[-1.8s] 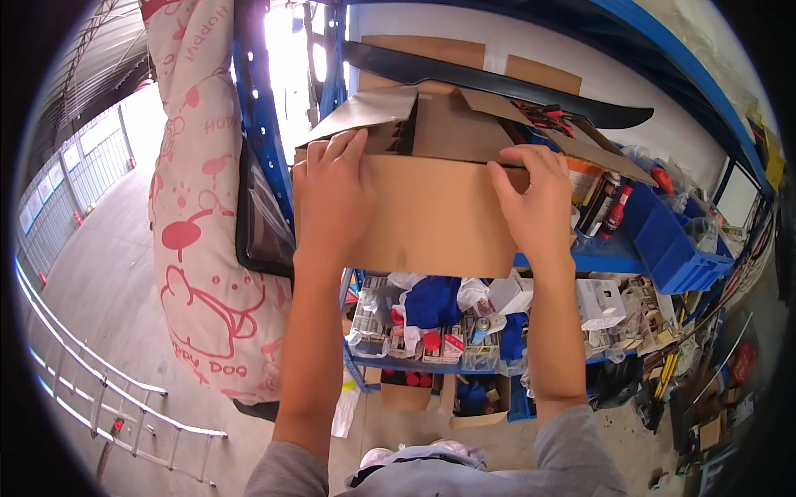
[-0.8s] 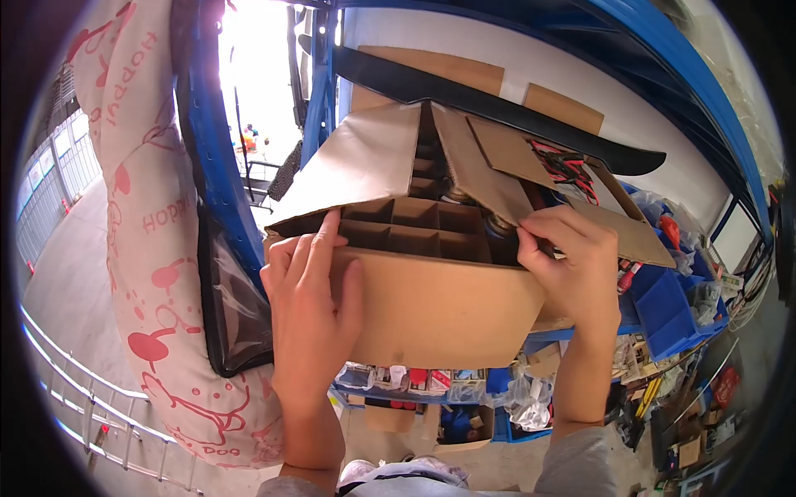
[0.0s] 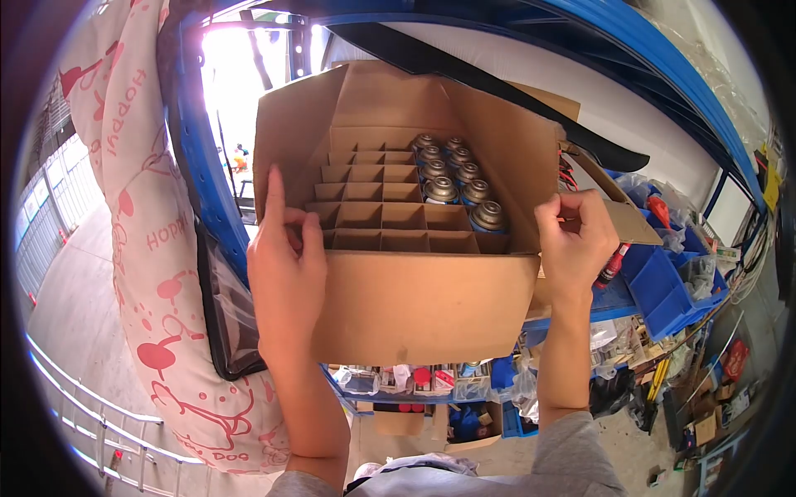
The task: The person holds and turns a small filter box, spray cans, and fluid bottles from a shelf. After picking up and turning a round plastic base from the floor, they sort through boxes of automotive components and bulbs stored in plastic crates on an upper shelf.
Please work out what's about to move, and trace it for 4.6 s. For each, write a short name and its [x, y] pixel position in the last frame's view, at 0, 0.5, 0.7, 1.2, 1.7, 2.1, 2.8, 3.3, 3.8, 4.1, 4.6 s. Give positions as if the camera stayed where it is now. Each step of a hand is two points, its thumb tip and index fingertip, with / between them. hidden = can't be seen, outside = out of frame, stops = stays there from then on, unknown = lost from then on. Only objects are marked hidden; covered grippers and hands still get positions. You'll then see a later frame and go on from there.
brown cardboard box with dividers: [410, 242] [401, 241] [403, 236] [419, 249] [401, 250] [388, 250] [391, 263] stops
blue and white R134a refrigerant can: [488, 220] [488, 220] [488, 220] [488, 220] hidden hidden [423, 291] [483, 406] [465, 410] stops
left hand: [310, 222]/[277, 171] [277, 217]/[259, 184] [276, 218]/[255, 187] [442, 216]/[409, 194] [498, 231]/[488, 206] [493, 219]/[482, 197] [403, 237]/[397, 169] [476, 414]/[464, 350] [460, 440]/[455, 397] [459, 438]/[452, 398] [460, 436]/[458, 401]
right hand: [549, 197]/[559, 206] [541, 217]/[528, 197] [558, 234]/[539, 197] [550, 229]/[532, 189] [538, 232]/[523, 190] [529, 237]/[513, 195] [527, 281]/[519, 251] [481, 450]/[484, 384] [470, 448]/[466, 405] stops

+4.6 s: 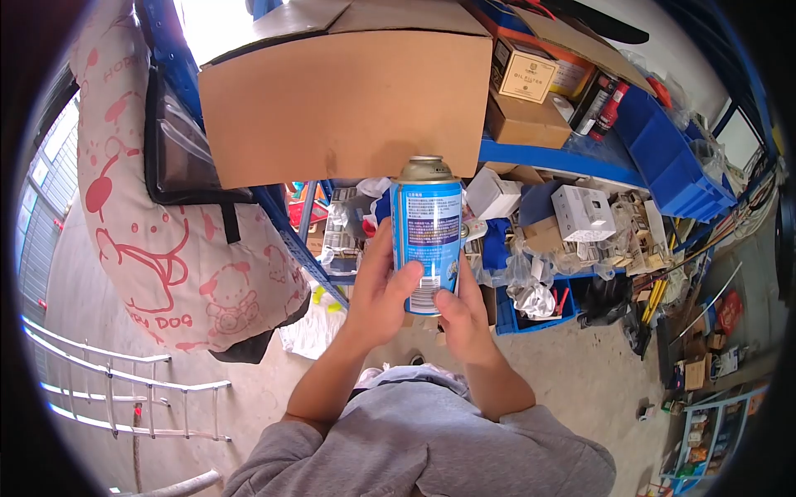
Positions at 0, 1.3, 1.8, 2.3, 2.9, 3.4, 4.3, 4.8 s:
blue and white R134a refrigerant can: [428, 236] [452, 245] [467, 246] [460, 230] [467, 245] [465, 243] [458, 250] [456, 249]
left hand: [420, 263]/[420, 222] [449, 274]/[437, 228] [471, 274]/[457, 230] [469, 272]/[427, 214] [467, 306]/[429, 226] [464, 300]/[427, 227] [470, 335]/[417, 237] [467, 330]/[418, 235]
right hand: [432, 291]/[433, 236] [460, 302]/[450, 245] [475, 300]/[462, 247] [473, 272]/[481, 226] [501, 277]/[473, 235] [499, 276]/[477, 231] [487, 282]/[465, 241] [485, 281]/[466, 240]

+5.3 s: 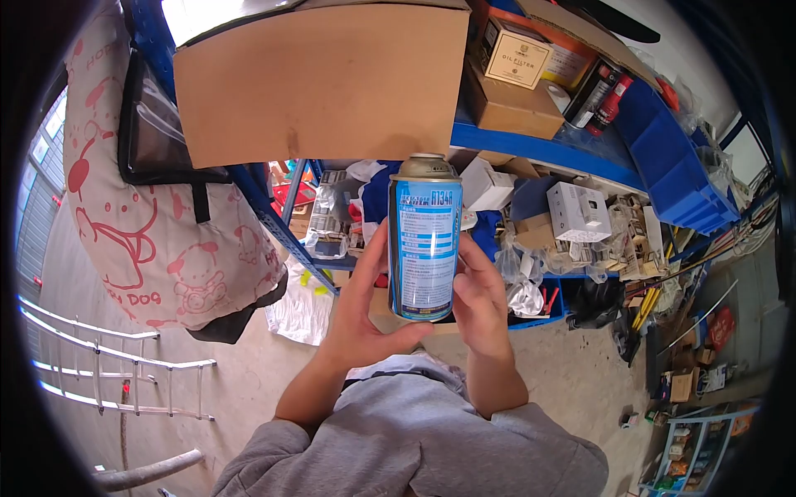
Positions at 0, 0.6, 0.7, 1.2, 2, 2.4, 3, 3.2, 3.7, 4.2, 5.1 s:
blue and white R134a refrigerant can: [424, 239] [424, 232] [421, 228] [426, 228] [421, 198] [416, 204] [418, 207] [418, 209] [422, 209] [426, 208] [426, 220]
left hand: [427, 328]/[382, 221] [427, 325]/[382, 213] [424, 323]/[380, 209] [427, 323]/[384, 211] [436, 272]/[416, 233] [435, 276]/[392, 255] [398, 272]/[374, 207] [399, 274]/[374, 210] [401, 275]/[376, 208] [404, 262]/[385, 206] [385, 244]/[409, 223]
right hand: [450, 280]/[438, 233] [447, 276]/[437, 229] [444, 275]/[440, 223] [445, 278]/[461, 216] [448, 257]/[465, 189] [422, 281]/[452, 196] [419, 279]/[453, 195] [420, 284]/[455, 200] [421, 291]/[457, 200] [413, 291]/[457, 203] [407, 298]/[458, 232]

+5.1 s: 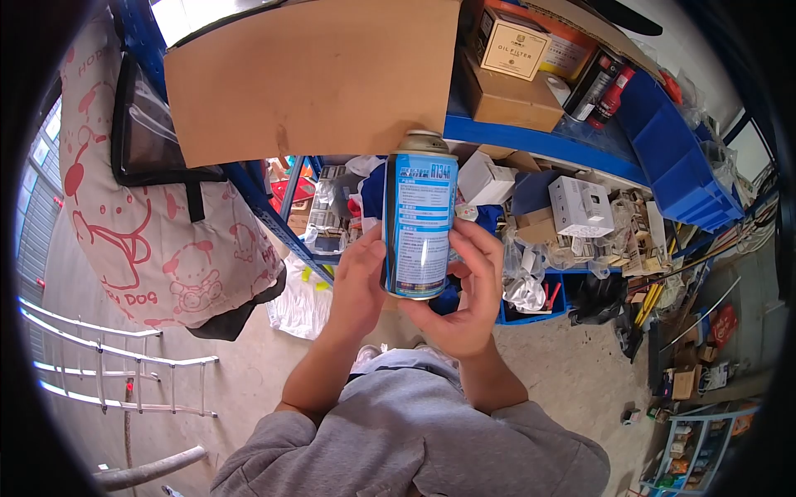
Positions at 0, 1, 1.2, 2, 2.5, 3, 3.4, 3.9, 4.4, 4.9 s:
blue and white R134a refrigerant can: [419, 216] [428, 224] [426, 229] [438, 225] [438, 239] [435, 244] [424, 249] [400, 262] [416, 270] [416, 235]
left hand: [377, 241]/[403, 219] [428, 315]/[388, 224] [437, 319]/[395, 233] [438, 319]/[384, 216] [449, 331]/[359, 238] [415, 318]/[404, 233] [426, 293]/[402, 213] [421, 287]/[386, 235] [406, 308]/[434, 234] [401, 266]/[395, 205]
right hand: [400, 297]/[451, 229] [454, 285]/[429, 222] [461, 269]/[404, 231] [470, 267]/[415, 224] [479, 269]/[407, 231] [478, 244]/[413, 227] [458, 235]/[406, 230] [436, 238]/[390, 248] [448, 228]/[386, 243] [441, 220]/[394, 223]

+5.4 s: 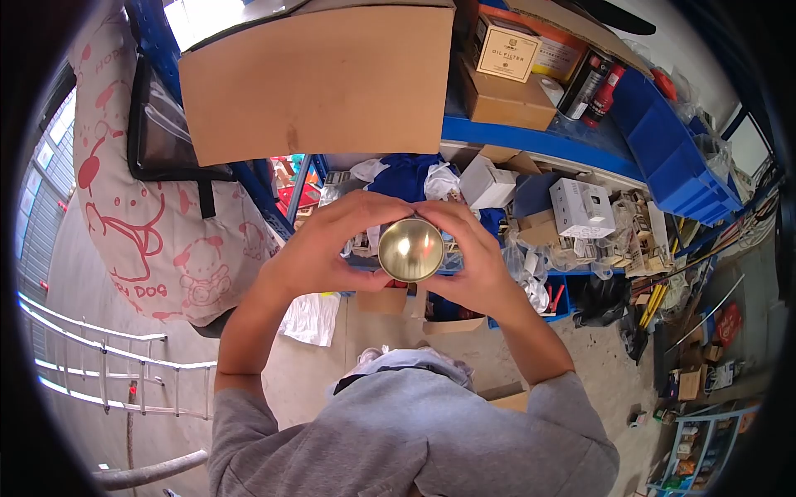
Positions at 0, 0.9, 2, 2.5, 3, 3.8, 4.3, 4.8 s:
brown cardboard box with dividers: [316, 62] [316, 62] [319, 59] [317, 59] [327, 59] [330, 45] stops
blue and white R134a refrigerant can: [410, 248] [400, 226] outside outside outside outside outside outside
left hand: [385, 273]/[409, 212] [382, 276]/[377, 194] outside outside outside outside outside [417, 18]/outside
right hand: [419, 272]/[420, 209] [432, 275]/[425, 282] outside outside outside outside stops

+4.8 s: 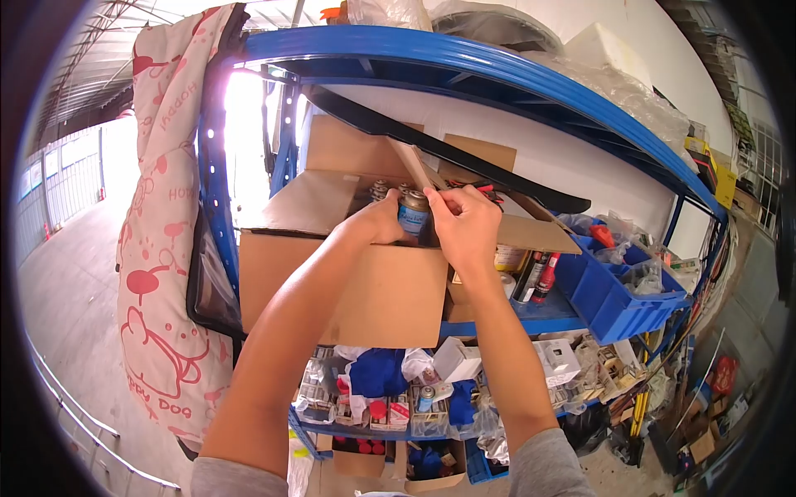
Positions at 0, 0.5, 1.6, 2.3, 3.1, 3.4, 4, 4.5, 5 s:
brown cardboard box with dividers: [346, 255] [347, 255] [353, 264] [337, 261] [362, 270] stops
left hand: [413, 243]/[393, 193] [417, 231]/[391, 194] [308, 278]/[301, 251] [203, 305]/[180, 274] [429, 440]/[437, 416] [462, 429]/[462, 401] [590, 390]/[591, 379] [647, 292]/[643, 282] [640, 252]/[636, 250]
right hand: [431, 192]/[439, 198] [426, 195]/[431, 194] [386, 247]/[402, 255] [464, 300]/[450, 315] [436, 404]/[412, 399] [490, 428]/[470, 417] [644, 423]/[636, 422] [688, 323]/[688, 317] [655, 273]/[655, 247]

